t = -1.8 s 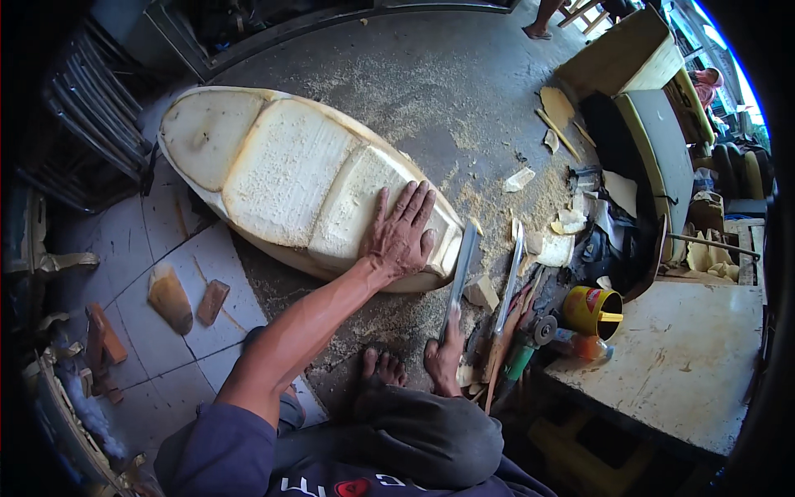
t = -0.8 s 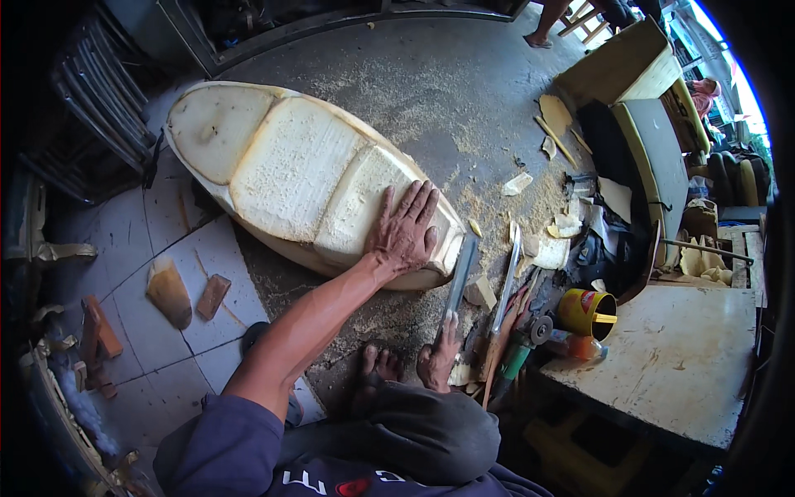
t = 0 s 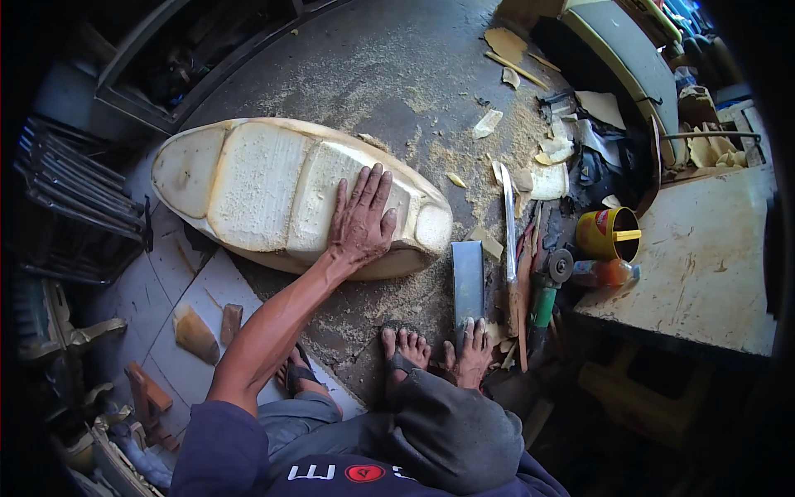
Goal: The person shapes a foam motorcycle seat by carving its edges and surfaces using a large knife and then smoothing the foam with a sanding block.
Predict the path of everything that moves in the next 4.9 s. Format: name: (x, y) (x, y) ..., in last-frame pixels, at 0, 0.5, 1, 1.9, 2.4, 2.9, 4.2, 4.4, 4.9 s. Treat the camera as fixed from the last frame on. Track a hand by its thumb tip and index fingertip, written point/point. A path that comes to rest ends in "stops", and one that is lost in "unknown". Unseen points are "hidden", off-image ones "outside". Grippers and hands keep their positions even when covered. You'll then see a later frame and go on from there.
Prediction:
foam motorcycle seat: (298, 196) (308, 213) (310, 215) stops
plastic bottle of orange glue: (609, 273) (609, 273) (609, 273) (613, 271) (597, 269) (595, 279) (386, 360) (387, 361) (394, 356)
left hand: (389, 215)/(386, 175) (389, 236)/(388, 212) (402, 247)/(408, 226) (448, 391)/(459, 376) (450, 382)/(452, 377) (449, 394)/(448, 386) (407, 365)/(393, 341) (404, 367)/(392, 344) (411, 357)/(403, 333)
right hand: (450, 344)/(474, 319) (443, 287)/(457, 266) (453, 293)/(463, 273) (620, 265)/(646, 260) (619, 261)/(631, 260) (620, 281)/(631, 275) (423, 343)/(420, 332) (421, 348)/(421, 334) (429, 342)/(428, 328)

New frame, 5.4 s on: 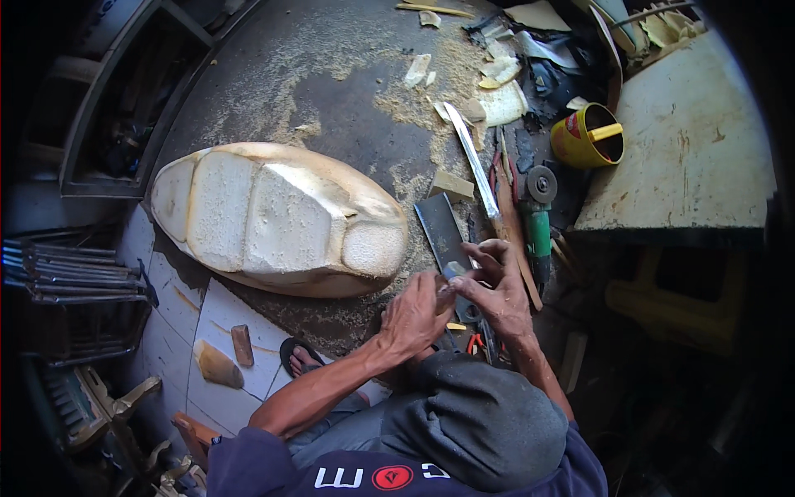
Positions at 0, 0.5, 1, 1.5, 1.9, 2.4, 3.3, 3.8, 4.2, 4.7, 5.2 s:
plastic bottle of orange glue: (440, 293) (577, 184) (581, 207) stops
left hand: (452, 302)/(435, 277) (398, 222)/(385, 197) (343, 202)/(336, 201) (341, 202)/(336, 202) (339, 200)/(338, 200) (337, 199)/(337, 199) (339, 200)/(336, 203) (340, 202)/(337, 205) (338, 201)/(336, 203) (338, 201)/(335, 205) (327, 193)/(328, 194)
right hand: (460, 285)/(482, 246) (620, 198)/(664, 192) (602, 184)/(620, 163) (380, 238)/(364, 204) (361, 234)/(351, 201) (363, 238)/(351, 209) (376, 243)/(357, 224) (379, 237)/(361, 219) (367, 231)/(349, 207) (375, 239)/(356, 220) (385, 264)/(368, 247)

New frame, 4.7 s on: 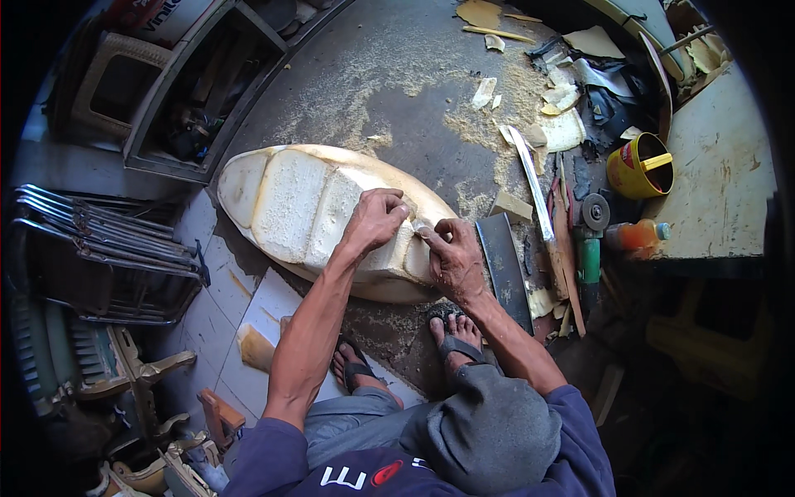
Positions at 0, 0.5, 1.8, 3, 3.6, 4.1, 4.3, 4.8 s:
foam motorcycle seat: (335, 222) (342, 222) (338, 188) (350, 214) stops
flat metal sanding rasp: (504, 272) (504, 272) (530, 264) (428, 252) (484, 282) stops
large long-bladed knife: (538, 201) (538, 201) (538, 201) (538, 201) (533, 190) (582, 104) (412, 203) (295, 248)
brown rectangular sharpening stone: (284, 323) (284, 323) (284, 323) (284, 323) (284, 323) (284, 323) (295, 338) (285, 330)
left hand: (406, 210)/(403, 213) (396, 201)/(397, 202) (269, 258)/(283, 249) (298, 311)/(309, 300) (290, 306)/(304, 304) (298, 365)/(304, 363) (301, 351)/(298, 352) (286, 334)/(301, 319)
right hand: (437, 249)/(422, 228) (445, 274)/(431, 255) (524, 305)/(544, 267) (463, 307)/(444, 272) (553, 259)/(564, 237) (485, 253)/(488, 246) (445, 274)/(456, 269) (357, 282)/(383, 285)

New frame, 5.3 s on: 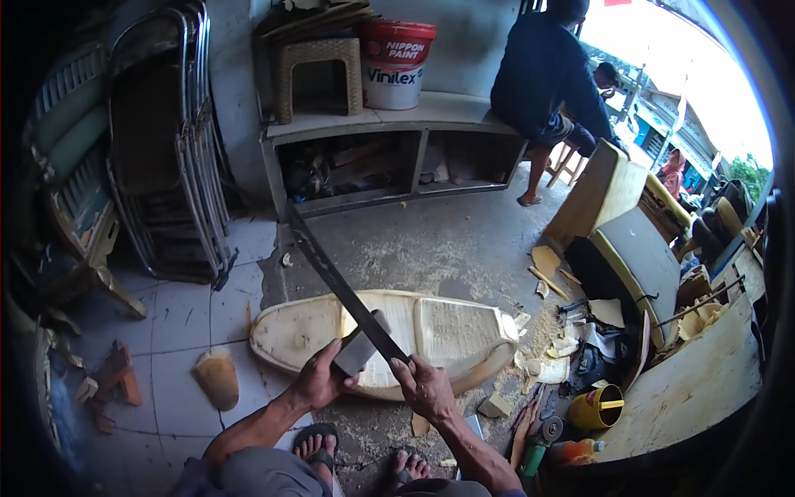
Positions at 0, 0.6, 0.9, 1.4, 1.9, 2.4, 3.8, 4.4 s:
foam motorcycle seat: (388, 342) (388, 342) (388, 342) (396, 347) (399, 350) (392, 350) stops
large long-bladed knife: (348, 296) (511, 360) (490, 379) (475, 370) (463, 400) (455, 371) (439, 396) (430, 378)
brown rectangular sharpening stone: (361, 345) (218, 398) (243, 399) stops
left hand: (327, 340)/(355, 348) (233, 407)/(216, 395) (304, 381)/(297, 355) (379, 379)/(382, 353) (382, 383)/(385, 355) (377, 381)/(380, 353) (384, 386)/(385, 358) (389, 386)/(391, 358)
right hand: (402, 366)/(415, 376) (484, 420)/(497, 409) (464, 433)/(484, 415) (448, 436)/(461, 422) (440, 449)/(455, 432) (436, 433)/(448, 419) (423, 448)/(436, 432) (424, 429)/(439, 410)

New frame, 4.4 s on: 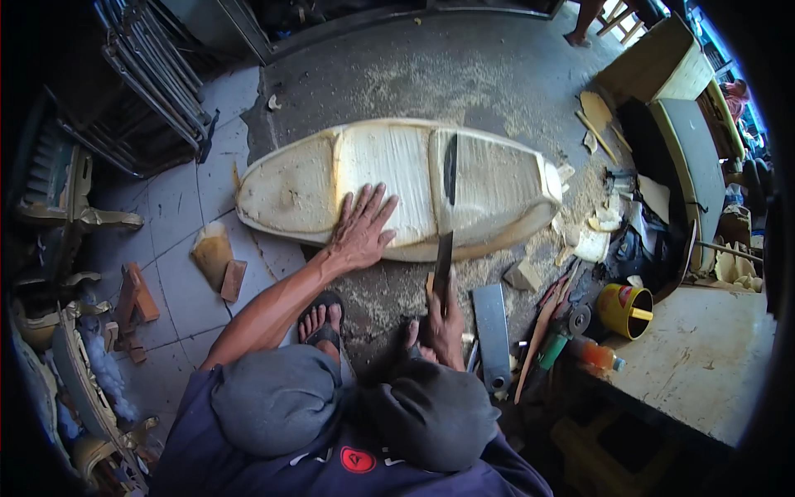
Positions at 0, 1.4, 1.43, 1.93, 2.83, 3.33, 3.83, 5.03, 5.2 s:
flat metal sanding rasp: (492, 338) (492, 338) (492, 338) (492, 338) (492, 338) (492, 338) (492, 338) (490, 321) (485, 323)
large long-bladed knife: (446, 226) (481, 204) (472, 199) (453, 205) (447, 194) (444, 205) (444, 198) (550, 308) (550, 308)
small white foam strip: hidden hidden hidden hidden hidden hidden hidden (418, 213) (440, 134)
curved yellowish foam offcut: (446, 219) (616, 283) (606, 281) (598, 278) stops
left hand: (397, 233)/(398, 196) (391, 221)/(388, 187) (391, 218)/(387, 185) (392, 215)/(386, 179) (391, 219)/(384, 184) (393, 220)/(386, 185) (388, 216)/(381, 182) (421, 209)/(427, 201) (426, 154)/(440, 144)
right hand: (439, 290)/(457, 266) (470, 281)/(497, 261) (460, 277)/(482, 255) (445, 273)/(461, 249) (439, 263)/(454, 240) (439, 269)/(455, 243) (435, 262)/(450, 235) (478, 349)/(499, 320) (474, 350)/(502, 320)

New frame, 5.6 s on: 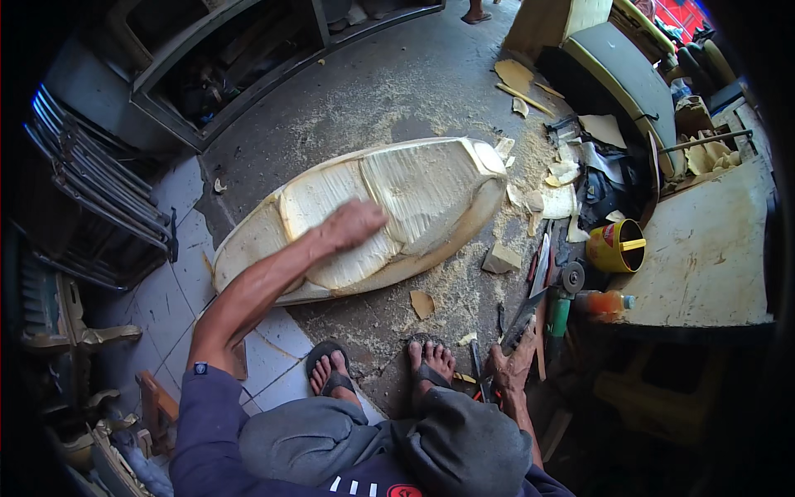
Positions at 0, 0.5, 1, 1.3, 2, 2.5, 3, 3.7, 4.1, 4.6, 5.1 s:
foam motorcycle seat: (364, 219) (364, 219) (359, 221) (322, 253) (298, 284) (298, 284) (298, 284) (298, 284) (298, 284) (293, 281) (302, 286)
flat metal sanding rasp: (522, 326) (498, 317) (492, 334) stops
small white foam strip: (278, 219) (193, 285) (199, 322) (204, 343) (217, 388) (181, 308) (242, 212) stops
left hand: (377, 234)/(373, 237) (207, 296)/(205, 298) (233, 297)/(245, 300) (187, 320)/(195, 323) (220, 390)/(216, 390) (194, 313)/(178, 305) (238, 277)/(223, 259) (257, 212)/(237, 188) (306, 248)/(286, 215) (323, 275)/(319, 246) (321, 283)/(312, 252)
right hand: (494, 347)/(532, 318) (481, 340)/(513, 313) (515, 213)/(524, 203) (469, 222)/(467, 216) (428, 351)/(432, 366) (428, 351)/(432, 366) (428, 343)/(431, 359) (432, 337)/(433, 351) (431, 336)/(432, 354) (428, 339)/(427, 359) (426, 346)/(426, 365)

